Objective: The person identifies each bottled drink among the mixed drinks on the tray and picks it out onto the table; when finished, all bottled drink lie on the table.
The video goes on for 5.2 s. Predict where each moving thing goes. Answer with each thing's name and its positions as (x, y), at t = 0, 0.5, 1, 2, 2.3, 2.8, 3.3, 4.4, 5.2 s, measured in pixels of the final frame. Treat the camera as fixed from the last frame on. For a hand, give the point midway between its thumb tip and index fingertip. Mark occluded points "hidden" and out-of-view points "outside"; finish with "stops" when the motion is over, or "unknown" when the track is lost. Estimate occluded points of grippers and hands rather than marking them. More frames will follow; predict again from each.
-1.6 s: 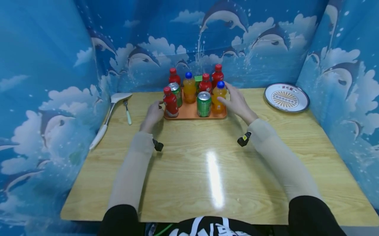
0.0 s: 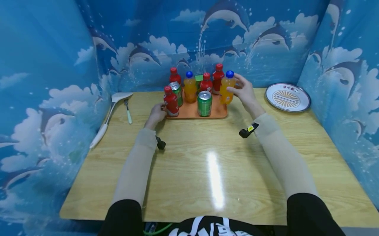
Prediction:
orange soda bottle with blue cap: (227, 88) (235, 82) (236, 82) stops
red drink bottle: (206, 85) (206, 85) (206, 85) (206, 85) (206, 85) (206, 85) (206, 85) (206, 86) (213, 80)
right hand: (228, 79) (236, 72) (239, 72) (241, 72) (244, 67) (227, 67) (210, 76) (207, 85) (216, 75)

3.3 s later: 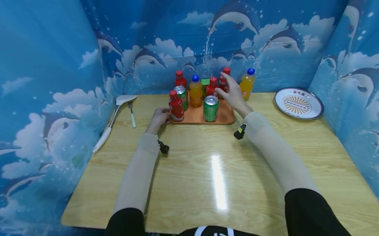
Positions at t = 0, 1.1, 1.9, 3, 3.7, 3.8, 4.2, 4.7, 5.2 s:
red drink bottle: (212, 89) (212, 89) (220, 84) (237, 85) (256, 83) (258, 84) (263, 84) stops
right hand: (217, 80) (214, 88) (223, 78) (242, 77) (262, 78) (264, 78) (268, 78) (268, 79) (266, 81)

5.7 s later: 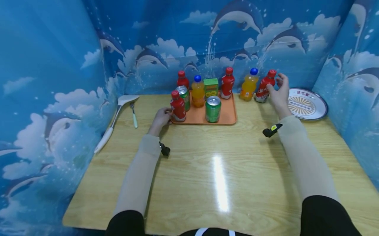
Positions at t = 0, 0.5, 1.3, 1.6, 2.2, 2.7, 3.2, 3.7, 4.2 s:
red drink bottle: (227, 83) (227, 83) (227, 83) (227, 83) (226, 81) (226, 82) (229, 84) (233, 83) (236, 86)
right hand: (274, 76) (259, 66) (233, 72) (230, 74) (227, 77) (227, 78) (231, 79) (236, 78) (240, 81)

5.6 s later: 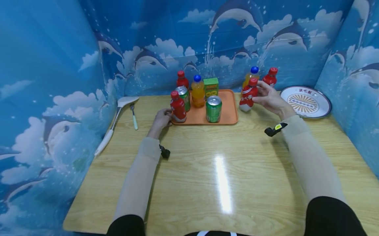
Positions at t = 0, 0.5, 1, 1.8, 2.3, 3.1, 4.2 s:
right hand: (252, 90) (251, 92) (264, 68) (190, 88) (179, 97) (175, 102) (183, 102)

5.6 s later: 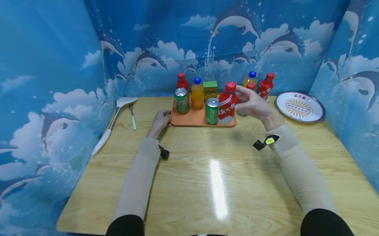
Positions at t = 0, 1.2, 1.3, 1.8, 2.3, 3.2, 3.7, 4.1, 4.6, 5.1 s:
red drink bottle: (227, 104) (261, 101) stops
right hand: (230, 95) (265, 98) (265, 97) (267, 93) (265, 93) (253, 73) (209, 80) (201, 82) unknown

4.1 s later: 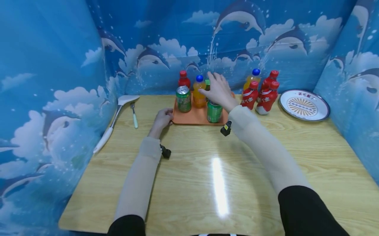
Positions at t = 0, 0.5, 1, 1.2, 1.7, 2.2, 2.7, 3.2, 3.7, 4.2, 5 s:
orange soda bottle with blue cap: (199, 92) (199, 92) (200, 92) (199, 89) (199, 82) (197, 79) (198, 82) (206, 86) (225, 88) (245, 92) (253, 107)

